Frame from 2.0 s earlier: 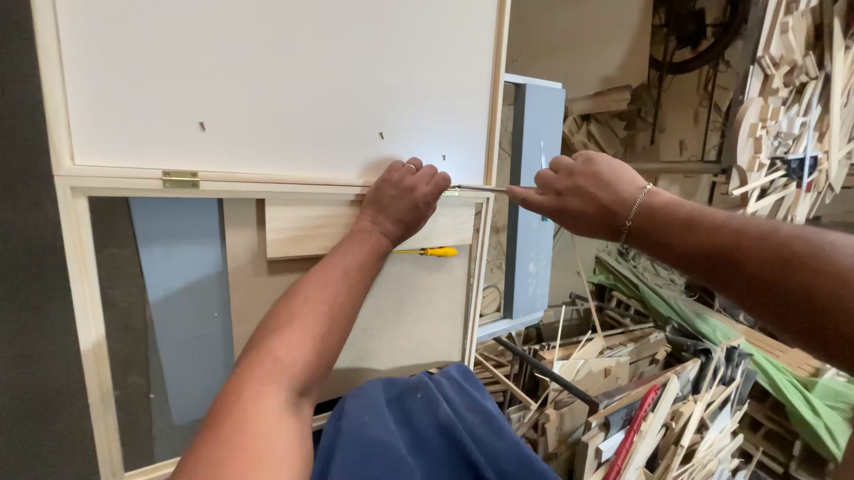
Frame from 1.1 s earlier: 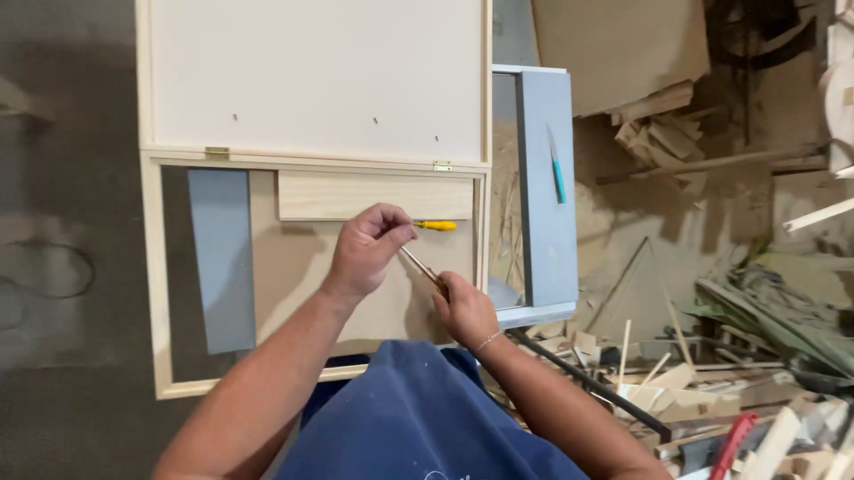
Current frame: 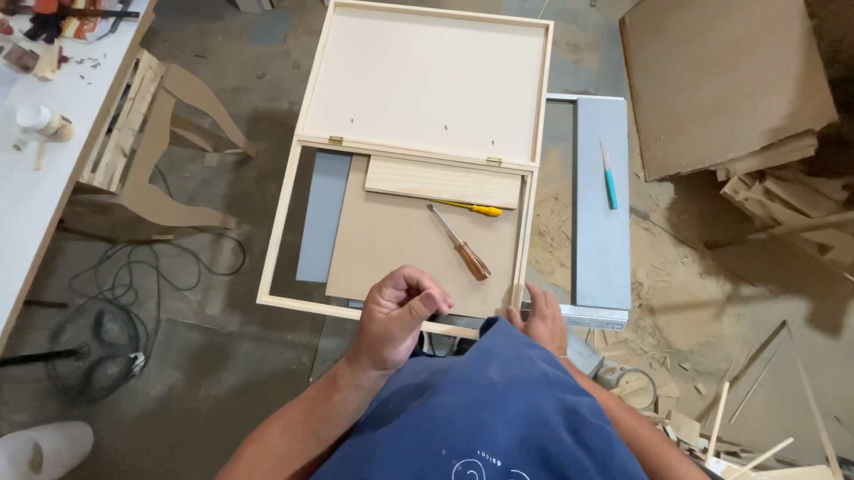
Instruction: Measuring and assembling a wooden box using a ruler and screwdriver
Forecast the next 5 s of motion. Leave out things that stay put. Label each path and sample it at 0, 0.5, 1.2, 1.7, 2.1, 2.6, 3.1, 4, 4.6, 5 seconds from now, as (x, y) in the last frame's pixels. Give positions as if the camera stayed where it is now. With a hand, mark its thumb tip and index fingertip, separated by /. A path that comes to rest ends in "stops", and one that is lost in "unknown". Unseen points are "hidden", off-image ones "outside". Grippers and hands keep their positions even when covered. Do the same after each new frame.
wooden box with hinged frame lid: (416, 152) (415, 151) (420, 106) (413, 116) (412, 123) (419, 125) (442, 119) (447, 126) (423, 129) (422, 131)
left hand: (438, 289)/(440, 297) (346, 316)/(345, 317) (295, 110)/(266, 95) (310, 103)/(302, 102) (318, 89)/(311, 91) (310, 87)/(315, 79) (305, 124)/(301, 117) (321, 78)/(313, 69) (299, 108)/(313, 120) (300, 107)/(309, 121)
right hand: (510, 310)/(526, 285) (541, 309)/(538, 292) (543, 133)/(551, 143) (534, 127)/(545, 125) (534, 111)/(544, 111) (533, 109)/(546, 109) (536, 135)/(548, 137) (547, 103)/(550, 112) (533, 135)/(536, 152) (533, 131)/(534, 151)

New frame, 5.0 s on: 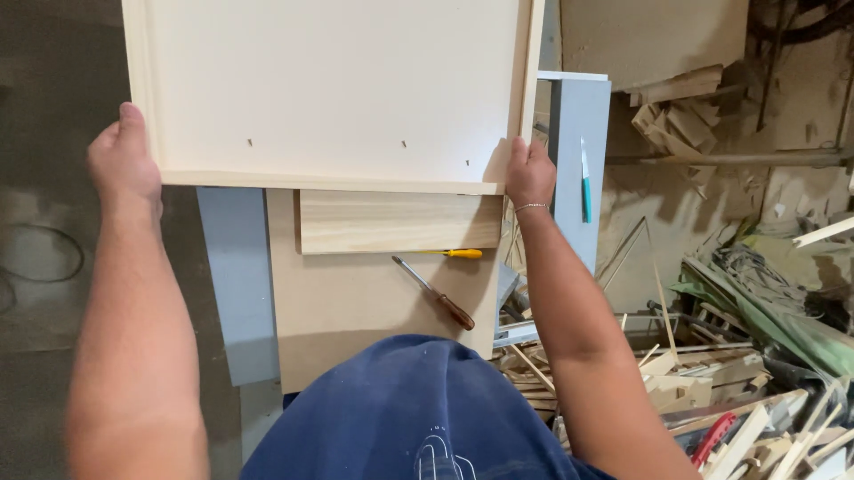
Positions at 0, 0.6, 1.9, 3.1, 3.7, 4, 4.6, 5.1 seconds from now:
wooden box with hinged frame lid: (334, 80) (335, 82) (411, 80) (411, 69) (392, 75) (380, 74) (364, 80) (348, 92)
brown-handled screwdriver: (435, 293) (435, 293) (435, 293) (435, 293) (435, 293) (435, 293) (435, 293) (456, 300)
left hand: (129, 106)/(155, 126) (429, 191)/(433, 179) (525, 195)/(522, 184) (536, 199)/(534, 186) (178, 161)/(154, 159) (186, 137)/(164, 136) (192, 142)/(164, 127) (168, 156)/(134, 142)
right hand: (521, 140)/(519, 163) (489, 193)/(495, 180) (520, 197)/(527, 180) (520, 144)/(527, 132) (526, 160)/(541, 142) (526, 168)/(531, 172) (480, 245)/(496, 238) (463, 317)/(466, 304)

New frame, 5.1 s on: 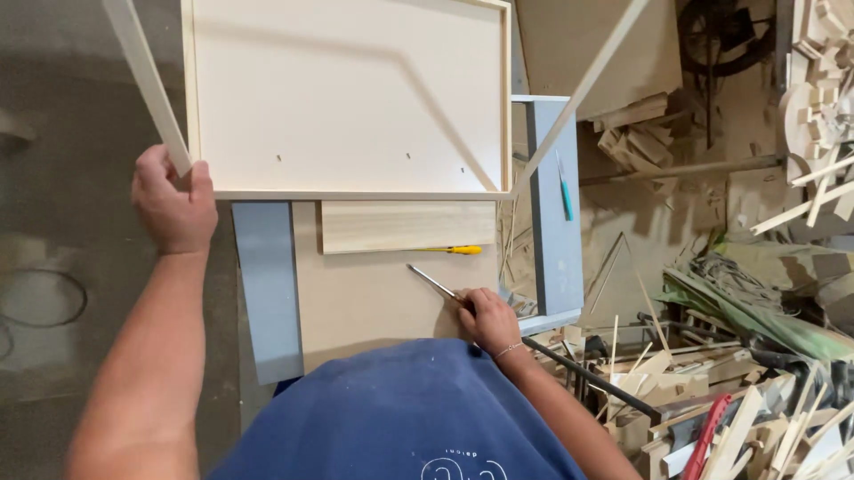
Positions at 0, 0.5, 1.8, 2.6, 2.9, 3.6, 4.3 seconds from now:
wooden box with hinged frame lid: (347, 107) (358, 172) (239, 173) (325, 189) (331, 171) (327, 171) (374, 177)
brown-handled screwdriver: (451, 295) (449, 319) hidden outside outside (254, 326) (307, 410)
left hand: (195, 164)/(168, 151) (178, 267)/(168, 241) (93, 297)/(102, 300) (189, 337)/(196, 331) (176, 328)/(186, 316) (186, 189)/(177, 171) (244, 117)/(259, 102)
right hand: (460, 308)/(461, 298) (459, 340)/(464, 333) outside outside outside (220, 368)/(237, 362) (285, 394)/(274, 410)

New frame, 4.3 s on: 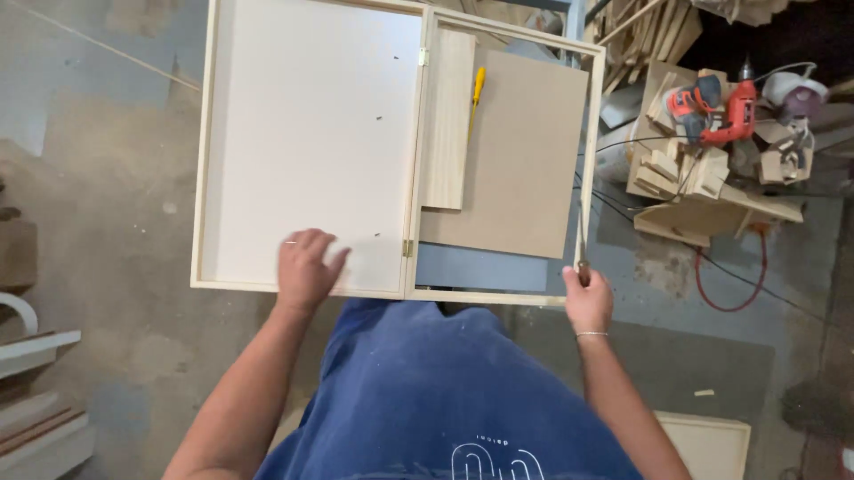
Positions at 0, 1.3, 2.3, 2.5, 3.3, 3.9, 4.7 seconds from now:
wooden box with hinged frame lid: (398, 157) (211, 192) (206, 258) (174, 264) (76, 264) (85, 222) (135, 202)
brown-handled screwdriver: (582, 256) (589, 328) (439, 304) (417, 294) (415, 289) (425, 291) (430, 294)
left hand: (346, 252)/(336, 238) (184, 232)/(232, 215) (183, 274)/(179, 263) (195, 276)/(192, 261) (213, 284)/(214, 285) (213, 289)/(221, 284) (205, 255)/(185, 233)
right hand: (564, 269)/(573, 279) (530, 335)/(524, 331) (423, 323)/(422, 316) (404, 312)/(408, 296) (396, 307)/(403, 293) (409, 309)/(413, 298) (410, 310)/(413, 299)

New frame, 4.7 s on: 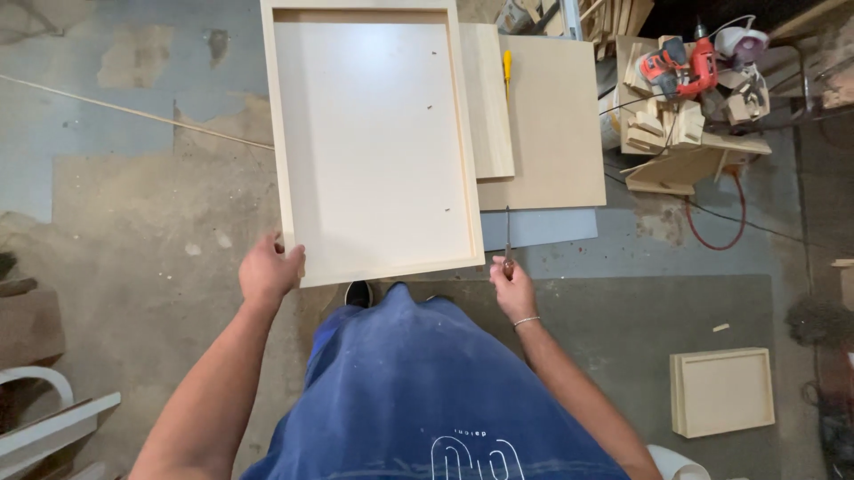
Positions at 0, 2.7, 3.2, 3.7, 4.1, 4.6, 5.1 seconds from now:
wooden box with hinged frame lid: (374, 144) (390, 260) (390, 260) (390, 260) (390, 260) (390, 260) hidden
left hand: (304, 252)/(277, 237) outside (583, 478)/outside outside outside outside outside

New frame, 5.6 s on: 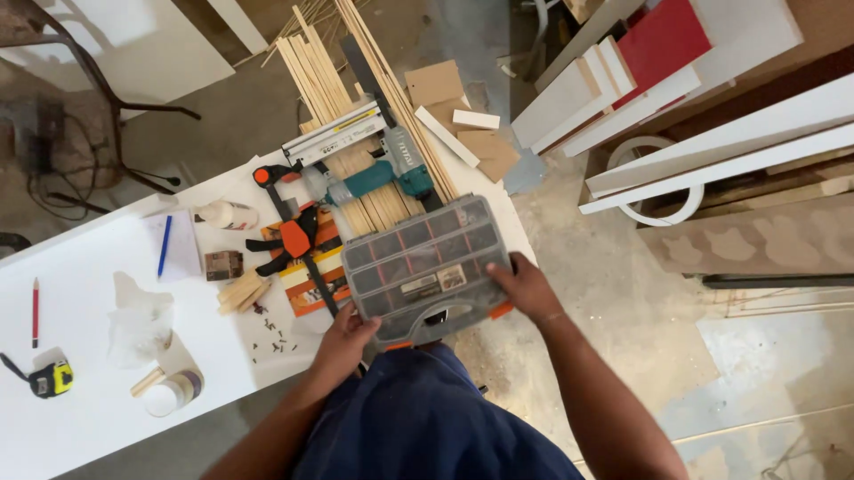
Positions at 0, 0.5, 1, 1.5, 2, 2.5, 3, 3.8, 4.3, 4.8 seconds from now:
gray plastic organizer case: (427, 272) (484, 284) (621, 223) (509, 275) (446, 263) (433, 252) (414, 243) stops
metal square ruler with black handle: hidden (363, 315) (363, 315) (363, 315) (358, 318) hidden hidden outside outside outside
left hand: (380, 318)/(359, 302) (351, 300)/(345, 287) (358, 292)/(331, 258) (320, 290)/(304, 295) (344, 325)/(346, 310) (373, 357)/(368, 352) (367, 395)/(381, 377) outside outside outside
right hand: (486, 266)/(497, 262) (559, 313)/(550, 305) (674, 294)/(663, 252) (571, 299)/(562, 272) (502, 256)/(501, 233) (485, 236)/(489, 230) (514, 271)/(523, 267) outside outside outside

